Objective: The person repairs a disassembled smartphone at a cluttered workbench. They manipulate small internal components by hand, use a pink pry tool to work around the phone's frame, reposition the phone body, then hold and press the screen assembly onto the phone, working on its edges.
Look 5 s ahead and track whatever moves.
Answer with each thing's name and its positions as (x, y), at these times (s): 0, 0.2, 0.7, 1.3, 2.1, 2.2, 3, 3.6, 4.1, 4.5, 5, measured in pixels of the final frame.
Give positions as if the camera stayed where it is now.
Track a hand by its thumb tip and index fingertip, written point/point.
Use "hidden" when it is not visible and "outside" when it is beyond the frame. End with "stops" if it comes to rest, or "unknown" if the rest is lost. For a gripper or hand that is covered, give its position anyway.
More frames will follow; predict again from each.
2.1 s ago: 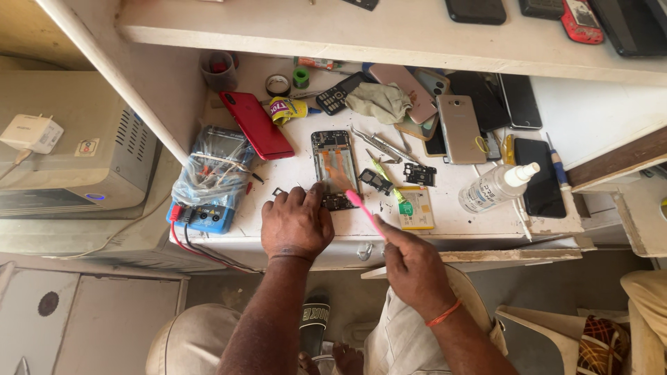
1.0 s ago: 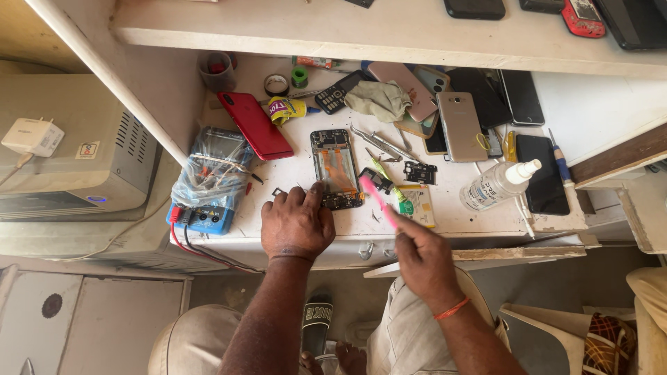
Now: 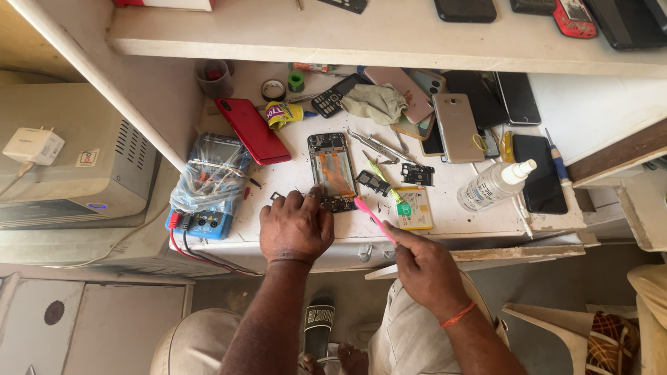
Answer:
right hand: (401, 244)/(388, 221) (398, 247)/(385, 224) (388, 250)/(374, 227) (400, 242)/(389, 220) (392, 245)/(381, 224) stops

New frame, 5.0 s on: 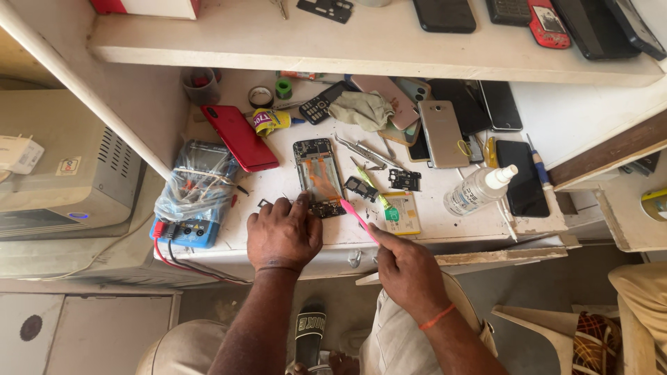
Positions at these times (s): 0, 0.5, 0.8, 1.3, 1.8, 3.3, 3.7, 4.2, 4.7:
pink toothbrush: (369, 230) (374, 218) (369, 229) (369, 230) (401, 188) (403, 194) stops
right hand: (384, 248)/(373, 228) (389, 238)/(380, 215) (384, 246)/(373, 225) (384, 248)/(374, 229) (404, 213)/(407, 182) (348, 210)/(357, 199) (349, 216)/(357, 206) (338, 209)/(352, 198) (338, 202)/(344, 189)

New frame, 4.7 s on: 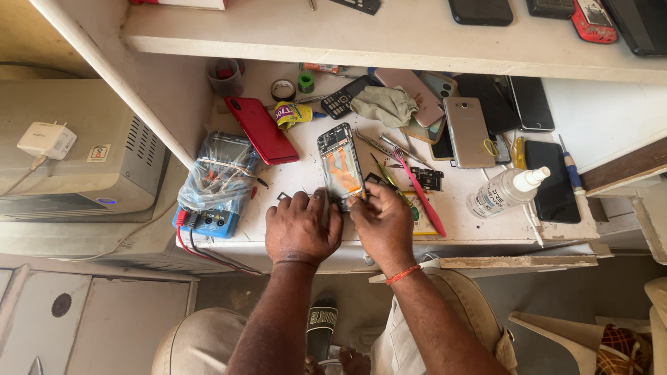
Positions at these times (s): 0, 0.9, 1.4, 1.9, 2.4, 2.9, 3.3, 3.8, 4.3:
opened smartphone with orange flex cables: (342, 167) (337, 177) (329, 182) (331, 182) (349, 175) (345, 197) (348, 198) stops
left hand: (332, 208)/(320, 193) (332, 212)/(319, 196) (332, 216)/(317, 186) (329, 212)/(312, 176) (330, 208)/(311, 174) (329, 212)/(323, 182) stops
right hand: (353, 198)/(360, 185) (359, 210)/(353, 200) (345, 220)/(345, 216) (345, 218)/(349, 200) (359, 202)/(362, 191) (362, 210)/(364, 194) (360, 163)/(358, 167) (360, 161)/(364, 166) (363, 165)/(367, 171)

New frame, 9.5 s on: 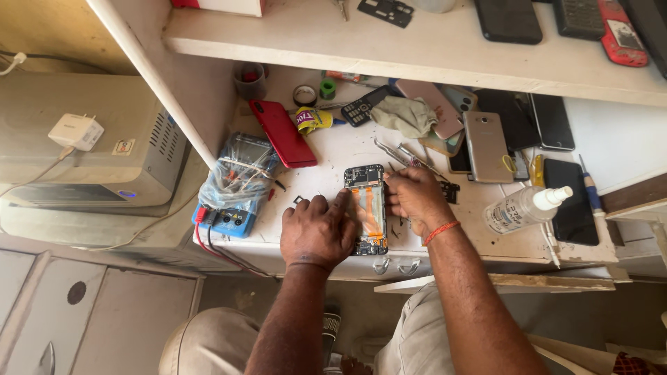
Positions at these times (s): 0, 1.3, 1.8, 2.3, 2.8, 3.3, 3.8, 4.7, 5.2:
opened smartphone with orange flex cables: (367, 209) (364, 209) (363, 210) (363, 210) (363, 210) (363, 210) (363, 210) (359, 202) (353, 198)
small SIM card tray: hidden (388, 176) (427, 163) (413, 194) (398, 229) hidden hidden hidden hidden
left hand: (347, 220)/(345, 191) (343, 218)/(340, 190) (344, 218)/(340, 191) (344, 218)/(340, 191) (346, 218)/(340, 189) (346, 219)/(340, 191) (344, 221)/(339, 191) (341, 217)/(335, 189) (340, 218)/(331, 188)
right hand: (386, 176)/(385, 181) (397, 173)/(387, 167) (437, 157)/(441, 151) (450, 157)/(450, 155) (399, 229)/(399, 233) (423, 368)/(437, 349) outside/(406, 346) (370, 237)/(376, 254) (347, 239)/(354, 234)

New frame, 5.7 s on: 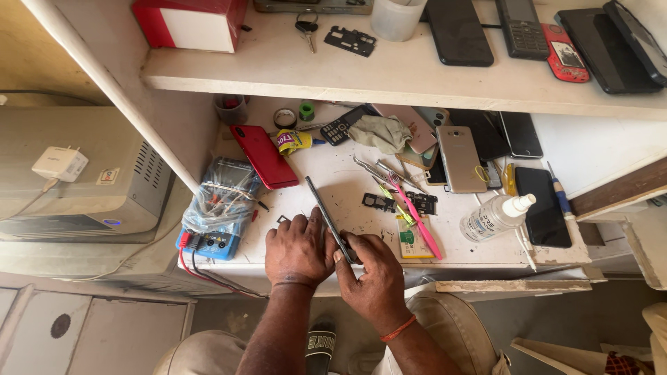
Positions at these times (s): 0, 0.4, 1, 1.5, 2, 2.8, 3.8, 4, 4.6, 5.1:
opened smartphone with orange flex cables: (329, 220) (339, 213) (335, 207) (339, 205) (343, 206) (348, 204) (353, 208) (347, 210) (353, 216) (361, 196)
left hand: (330, 233)/(315, 205) (330, 233)/(316, 203) (330, 230)/(319, 197) (335, 226)/(323, 195) (332, 218)/(323, 197) (336, 220)/(328, 201) (346, 227)/(337, 215) (344, 232)/(336, 212) (341, 243)/(336, 218) (350, 219)/(346, 196)
right hand: (338, 254)/(342, 234) (340, 234)/(345, 226) (336, 227)/(346, 231) (340, 225)/(349, 228) (342, 225)/(351, 229) (348, 226)/(357, 228) (351, 232)/(359, 231) (347, 236)/(359, 230) (347, 257)/(364, 227) (371, 232)/(372, 220)

